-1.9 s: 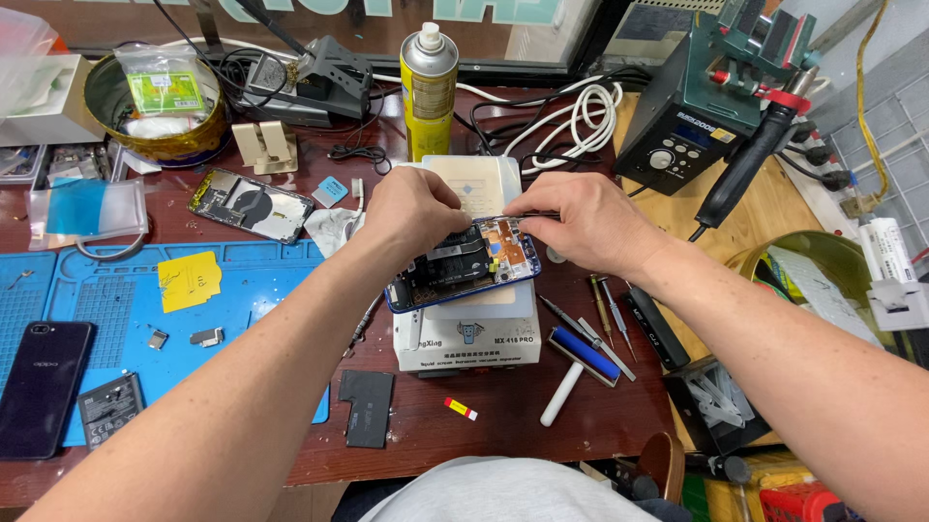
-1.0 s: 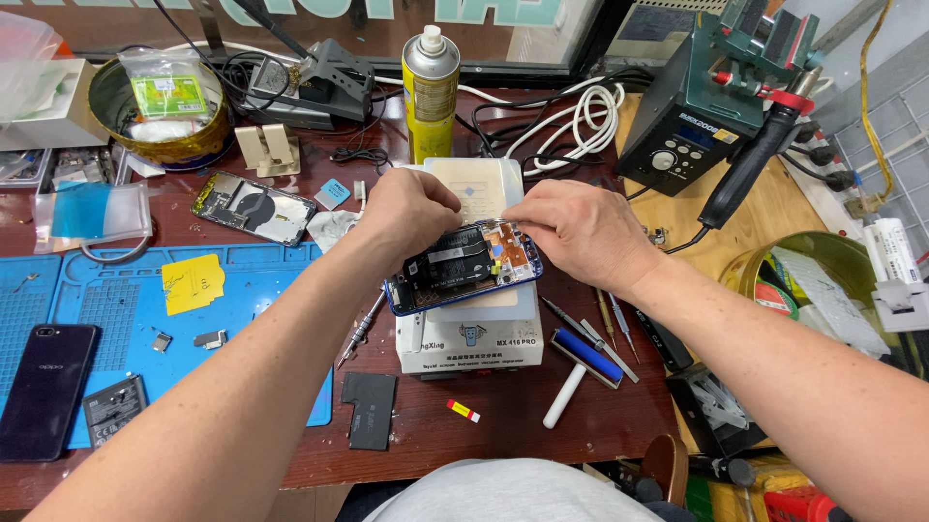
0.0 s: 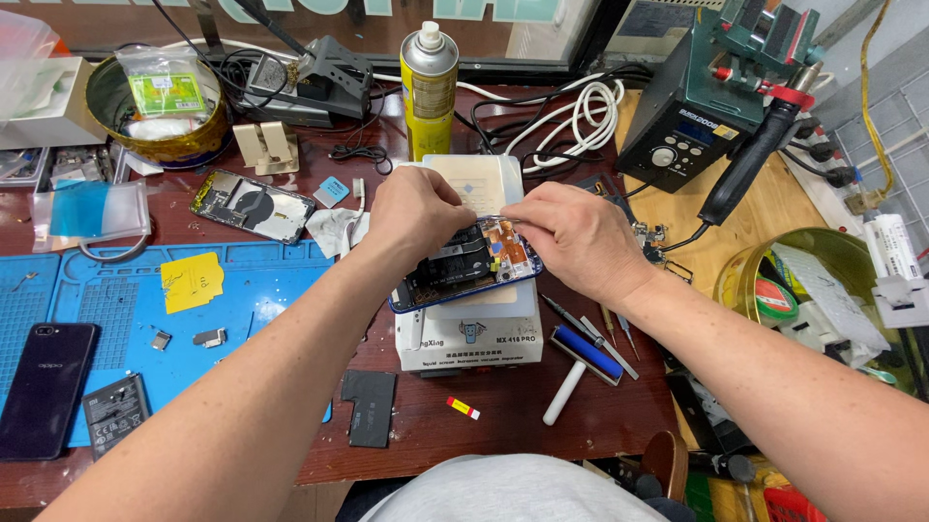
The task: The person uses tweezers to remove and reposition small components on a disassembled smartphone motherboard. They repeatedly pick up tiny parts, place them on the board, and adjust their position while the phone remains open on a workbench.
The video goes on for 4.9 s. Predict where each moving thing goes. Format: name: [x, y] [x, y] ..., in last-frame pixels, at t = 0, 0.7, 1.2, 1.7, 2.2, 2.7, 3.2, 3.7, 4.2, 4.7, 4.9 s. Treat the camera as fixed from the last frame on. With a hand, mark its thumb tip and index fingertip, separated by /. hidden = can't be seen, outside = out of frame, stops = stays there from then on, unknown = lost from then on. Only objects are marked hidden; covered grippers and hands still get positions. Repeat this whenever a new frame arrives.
metal tweezers: [501, 216] [506, 215] [504, 216] [505, 217] [507, 216] [508, 216] [508, 216] [529, 217] [502, 236] stops
right hand: [517, 227]/[507, 215] [523, 227]/[513, 214] [523, 231]/[513, 220] [525, 231]/[515, 220] [527, 232]/[517, 217] [527, 229]/[518, 219] [526, 230]/[520, 215] [529, 228]/[536, 217] [508, 244]/[496, 229] stops

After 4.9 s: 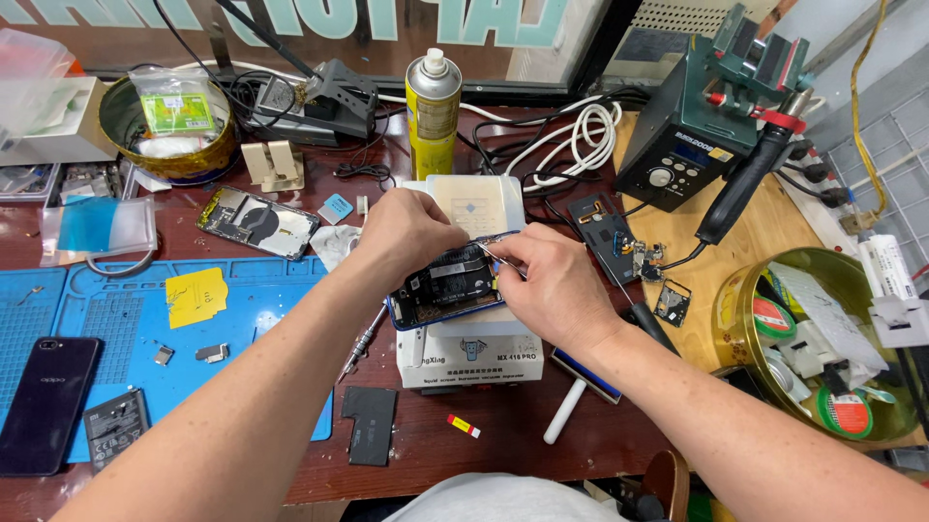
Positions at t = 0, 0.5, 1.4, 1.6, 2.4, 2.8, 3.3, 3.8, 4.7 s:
right hand: [506, 269]/[492, 254] [505, 271]/[495, 257] [507, 266]/[498, 254] [506, 267]/[495, 254] [505, 268]/[493, 254] [515, 265]/[505, 252] [514, 267]/[499, 254] [513, 266]/[500, 253] [525, 265]/[512, 253]

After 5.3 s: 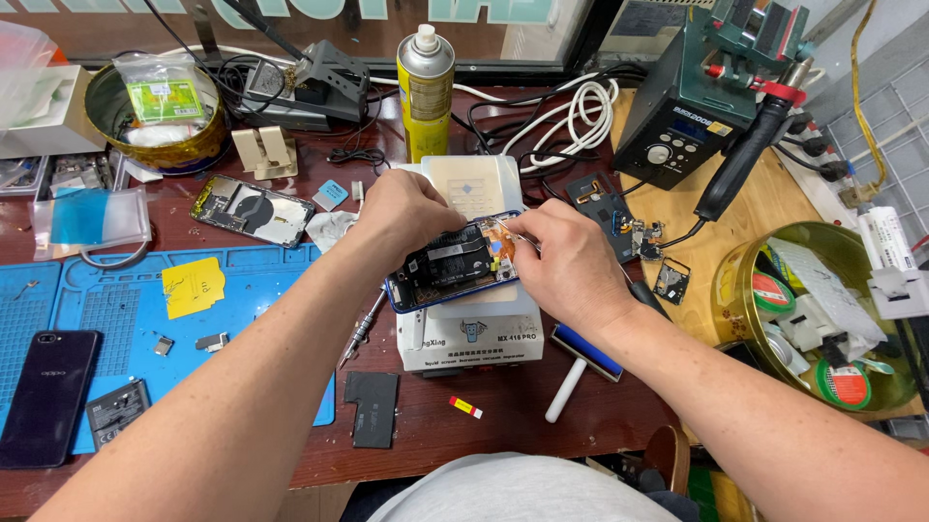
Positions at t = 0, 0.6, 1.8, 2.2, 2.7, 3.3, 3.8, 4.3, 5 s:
metal tweezers: [514, 233] [512, 235] [546, 278] [522, 247] [515, 236] stops
left hand: [462, 228]/[442, 223] [461, 230]/[440, 225] [467, 223]/[459, 216] [471, 223]/[466, 215] [475, 220]/[466, 216] [471, 217]/[472, 213] [462, 210]/[472, 194] stops

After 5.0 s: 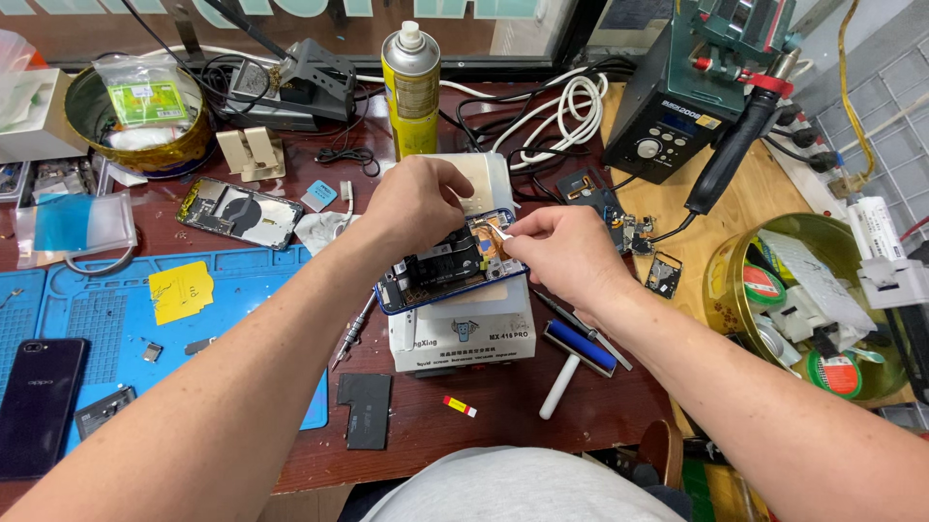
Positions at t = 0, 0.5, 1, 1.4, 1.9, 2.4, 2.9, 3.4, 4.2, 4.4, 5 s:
metal tweezers: [505, 236] [506, 234] [505, 235] [504, 235] [496, 228] [473, 233] [469, 236] [468, 235] [476, 230] [504, 225] [513, 223]
left hand: [453, 217]/[466, 194] [455, 217]/[466, 198] [461, 215]/[466, 198] [458, 213]/[463, 196] [430, 213]/[441, 199] [435, 226]/[437, 208] stops
right hand: [505, 245]/[505, 241] [506, 242]/[501, 236] [506, 243]/[501, 237] [505, 242]/[504, 237] [499, 242]/[501, 231] [479, 242]/[480, 239] [474, 243]/[477, 240] [476, 244]/[478, 245] [486, 238]/[487, 236] [510, 229]/[511, 222] [516, 229]/[512, 217]

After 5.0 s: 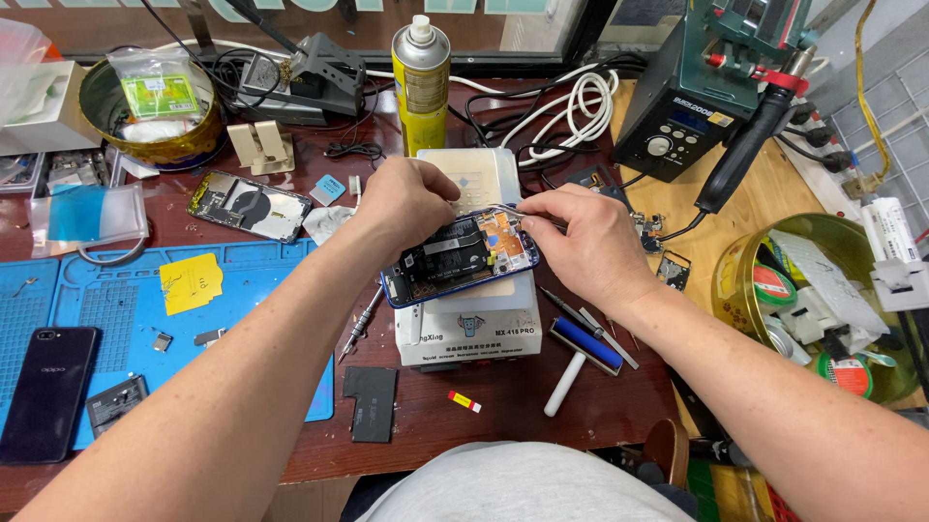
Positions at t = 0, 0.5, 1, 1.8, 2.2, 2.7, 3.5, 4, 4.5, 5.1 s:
metal tweezers: [525, 215] [524, 218] [522, 214] [528, 214] [529, 214] [526, 214] [525, 210] [546, 171] [549, 124] [552, 130]
small flex cable: hidden hidden hidden hidden hidden hidden hidden [490, 166] [498, 131] [510, 142]
left hand: [450, 217]/[455, 198] [451, 216]/[453, 198] [451, 216]/[455, 199] [454, 214]/[456, 197] [456, 218]/[455, 200] [455, 219]/[454, 199] [465, 216]/[473, 201] [490, 173]/[488, 170] [494, 138]/[495, 130] [490, 156]/[490, 129]
right hand: [528, 221]/[525, 208] [531, 224]/[527, 212] [531, 219]/[525, 209] [532, 220]/[526, 207] [533, 222]/[527, 210] [530, 222]/[525, 208] [534, 216]/[528, 204] [548, 180]/[540, 170] [520, 152]/[527, 123] [531, 151]/[537, 114]

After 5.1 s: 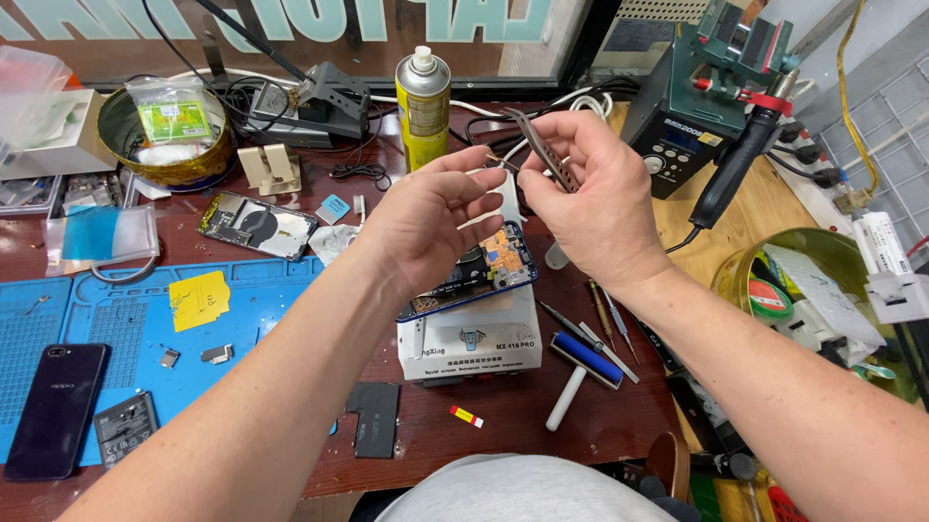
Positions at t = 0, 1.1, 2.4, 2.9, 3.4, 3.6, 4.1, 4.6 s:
metal tweezers: [543, 151] [532, 177] [550, 186] [543, 188] [528, 198] [526, 197] [523, 191] [524, 190]
small flex cable: [504, 162] [504, 171] [517, 190] [510, 197] [495, 207] [497, 205] [494, 194] [494, 192]
left hand: [485, 176]/[485, 151] [495, 185]/[504, 180] [446, 190]/[447, 180] [452, 200]/[450, 191] [472, 210]/[473, 194] [488, 218]/[489, 213] [498, 209]/[501, 212] [499, 202]/[504, 206]
right hand: [524, 171]/[528, 136] [525, 187]/[526, 184] [534, 206]/[545, 194] [530, 211]/[536, 197] [520, 217]/[518, 203] [522, 210]/[519, 199] stops

